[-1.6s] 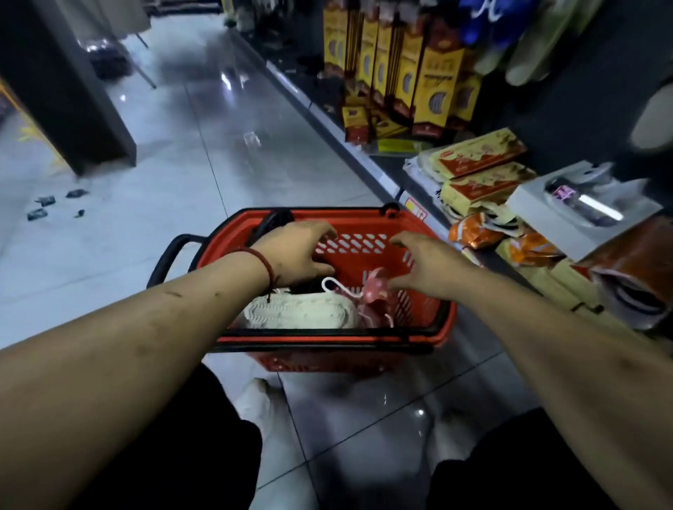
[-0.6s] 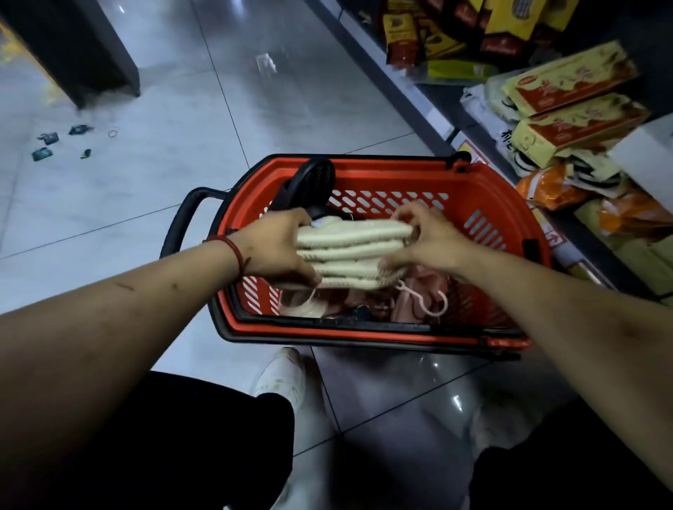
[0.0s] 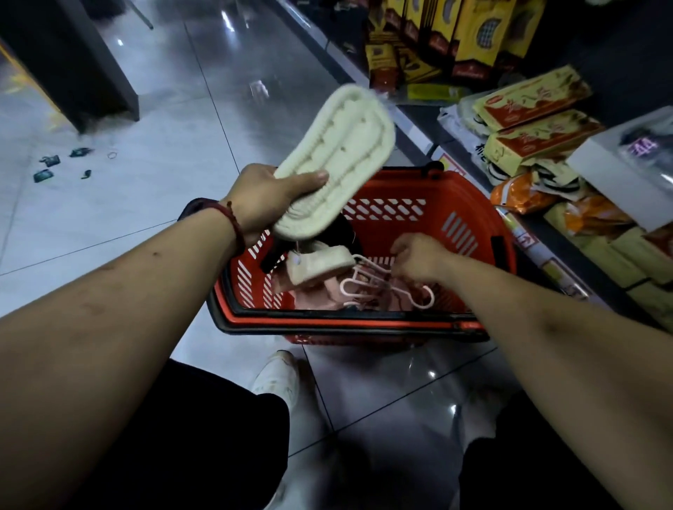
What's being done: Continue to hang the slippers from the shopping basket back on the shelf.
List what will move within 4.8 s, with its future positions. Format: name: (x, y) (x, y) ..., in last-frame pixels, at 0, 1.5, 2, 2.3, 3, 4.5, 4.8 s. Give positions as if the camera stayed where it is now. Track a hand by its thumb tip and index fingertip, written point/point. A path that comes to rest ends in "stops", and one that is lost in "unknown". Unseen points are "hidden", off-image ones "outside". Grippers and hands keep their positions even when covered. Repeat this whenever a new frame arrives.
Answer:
cream clog with cartoon charms: (336, 160) (352, 80) (366, 142) (376, 194) (327, 226) (335, 198) (320, 190)
cream clog with cartoon charms: (318, 267) (366, 275) (374, 278) (355, 292) stops
white plastic shoe hanger: (381, 284) (424, 244) (445, 251) (427, 245) hidden (422, 208) (423, 193)
left hand: (325, 182)/(318, 191) (335, 167)/(367, 173) (358, 186)/(366, 185) (348, 211)/(356, 225) (348, 248)/(329, 238) (331, 210)/(319, 202) (316, 203)/(306, 197)
right hand: (392, 277)/(389, 259) (451, 228)/(450, 223) (456, 222)/(436, 193) (426, 233)/(397, 187) (372, 262)/(347, 262) (429, 189)/(443, 216) (432, 172)/(445, 203)

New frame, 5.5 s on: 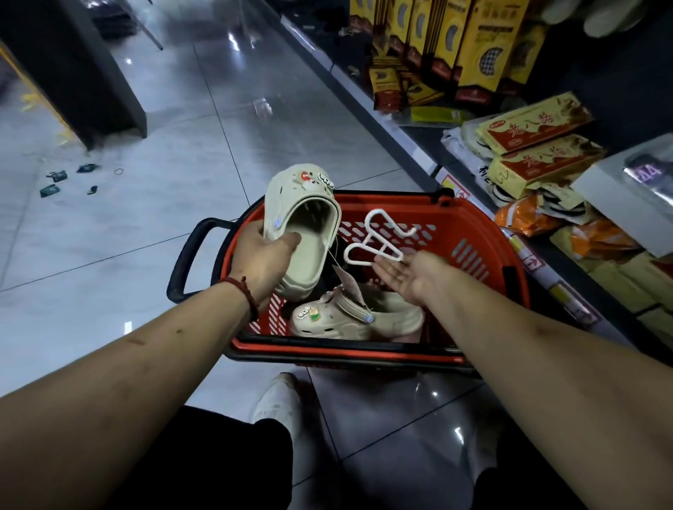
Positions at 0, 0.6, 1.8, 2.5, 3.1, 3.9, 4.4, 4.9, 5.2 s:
cream clog with cartoon charms: (301, 226) (305, 211) (345, 213) (379, 222) (354, 251) (336, 208) (359, 191) (333, 235) (321, 235)
white plastic shoe hanger: (384, 244) (371, 205) (402, 222) (452, 184) (408, 216) (390, 238) (421, 173) (371, 193) (356, 200)
left hand: (296, 234)/(292, 228) (298, 227)/(296, 218) (340, 244)/(326, 219) (354, 270)/(347, 223) (359, 222)/(340, 208) (307, 223)/(300, 229) (317, 242)/(343, 198) (366, 142)/(345, 108) (346, 133)/(358, 125)
right hand: (403, 261)/(392, 255) (382, 166)/(389, 193) (396, 180)/(408, 202) (453, 133)/(454, 160) (391, 173)/(402, 190) (384, 200)/(401, 213) (416, 148)/(418, 173) (362, 180)/(360, 186) (355, 197)/(354, 196)

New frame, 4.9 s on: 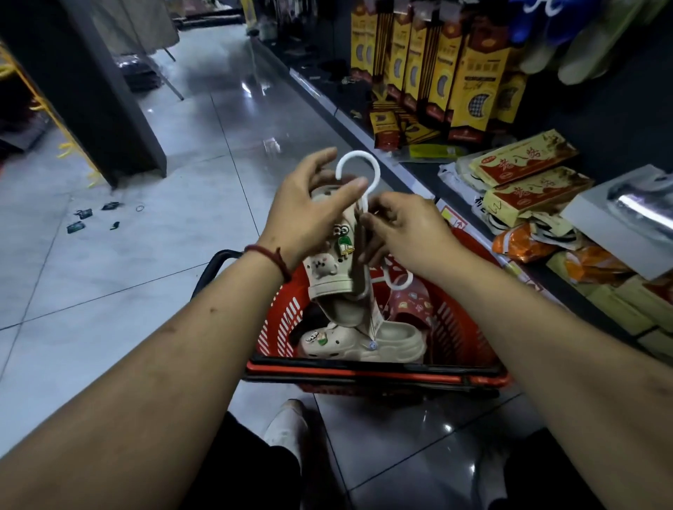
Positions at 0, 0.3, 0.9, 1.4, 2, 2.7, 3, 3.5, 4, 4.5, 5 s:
cream clog with cartoon charms: (335, 263) (324, 265) (265, 270) (240, 282) (269, 300) (326, 304) (301, 308) (289, 302) (349, 301) (598, 335) outside
cream clog with cartoon charms: (363, 343) (363, 343) (355, 343) (356, 342) (423, 248) (394, 207) (385, 227) (376, 255) (444, 241) outside outside
white plastic shoe hanger: (368, 226) (352, 236) (287, 236) (256, 246) (300, 255) (361, 256) (339, 260) (329, 254) (415, 256) outside outside
left hand: (362, 185)/(344, 156) (345, 177)/(355, 171) (251, 184)/(272, 163) (254, 189)/(247, 189) (292, 170)/(282, 166) (350, 169)/(336, 171) (348, 187)/(339, 181) (339, 181)/(326, 181) (413, 186)/(407, 184) (647, 170)/(618, 180) outside
right hand: (360, 215)/(358, 220) (354, 230)/(353, 229) (374, 321)/(367, 314) (364, 321)/(364, 323) (445, 245)/(454, 241) (430, 240)/(434, 200) (414, 259)/(420, 220) (398, 307)/(401, 255) (382, 257)/(389, 266) (585, 261)/(590, 270) outside

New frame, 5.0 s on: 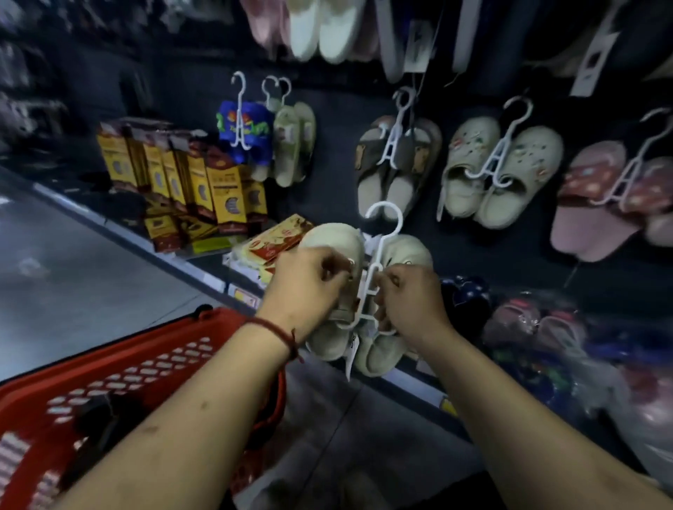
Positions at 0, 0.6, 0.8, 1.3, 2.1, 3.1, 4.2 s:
cream clog with cartoon charms: (331, 284) (437, 187) (451, 157) (466, 161) (469, 170) (463, 175) hidden
cream clog with cartoon charms: (393, 305) (504, 211) (519, 189) (521, 180) (516, 179) (508, 204) hidden
white plastic shoe hanger: (371, 276) (485, 178) (502, 149) (514, 128) (503, 142) (498, 171) hidden
left hand: (343, 271)/(351, 267) (468, 201)/(476, 199) (488, 168)/(495, 161) (500, 146)/(508, 151) (496, 148)/(493, 150) (244, 266)/(225, 226) (90, 490)/(68, 466)
right hand: (374, 268)/(376, 294) (473, 203)/(472, 224) (493, 165)/(491, 188) (510, 140)/(507, 161) (505, 146)/(507, 154) (270, 257)/(277, 219) (158, 451)/(163, 413)

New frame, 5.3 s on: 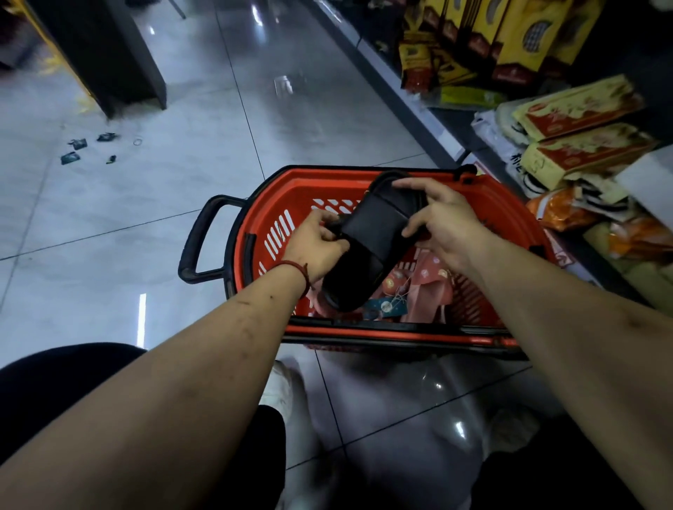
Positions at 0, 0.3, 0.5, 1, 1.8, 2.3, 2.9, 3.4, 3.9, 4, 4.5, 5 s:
black slide slipper: (372, 242) (392, 243) (389, 230) (419, 232) (442, 206) (425, 203) (416, 233) (418, 269) stops
black slide slipper: hidden (341, 230) (344, 235) (350, 244) (325, 181) (355, 163) (357, 227) (366, 262) (376, 269) (377, 276) stops
white plastic shoe hanger: (335, 320) (335, 320) (335, 320) (335, 320) (335, 320) (335, 320) (335, 320) (335, 320) (335, 320) (335, 320) (329, 311) (323, 302)
left hand: (341, 245)/(342, 223) (364, 268)/(361, 248) (370, 256)/(365, 239) (340, 253)/(327, 221) (275, 189)/(267, 199) (359, 244)/(346, 207) (348, 274)/(353, 264) (357, 296)/(355, 303) (347, 328)/(349, 310) (353, 326)/(350, 315) (330, 328)/(318, 322) (342, 289)/(325, 301)
right hand: (407, 238)/(391, 185) (429, 235)/(403, 185) (394, 238)/(422, 175) (424, 227)/(426, 199) (460, 201)/(462, 195) (436, 191)/(440, 191) (419, 237)/(425, 219) (424, 259)/(443, 258) (430, 263)/(443, 262) (431, 263)/(445, 262) (429, 262)/(440, 266) (426, 257)/(439, 262)

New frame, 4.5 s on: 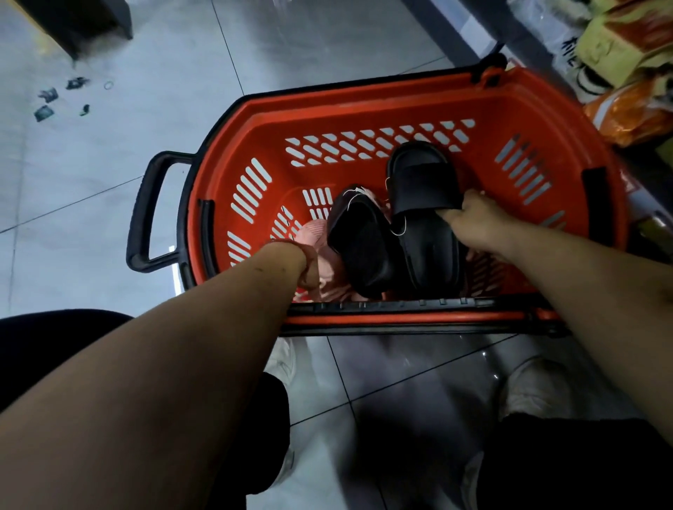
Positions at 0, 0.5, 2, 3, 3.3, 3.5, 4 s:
black slide slipper: (425, 218) (426, 212) (383, 219) (384, 248) stops
black slide slipper: (363, 240) (363, 240) (363, 240) (363, 240) (363, 240) (363, 240) (274, 180)
white plastic shoe hanger: (308, 280) (300, 271) (231, 197) (312, 241) (254, 183) (275, 182) (332, 155)
left hand: (322, 291)/(309, 284) (327, 249)/(308, 264) (253, 171)/(252, 136) (307, 231)/(318, 216) (278, 167)/(283, 170) (287, 181)/(286, 170) (300, 191)/(310, 195)
right hand: (439, 206)/(454, 209) (435, 199)/(452, 203) (359, 240)/(359, 213) (341, 245)/(342, 219) (311, 187)/(330, 195) (328, 138)/(373, 135) (341, 175)/(345, 171)

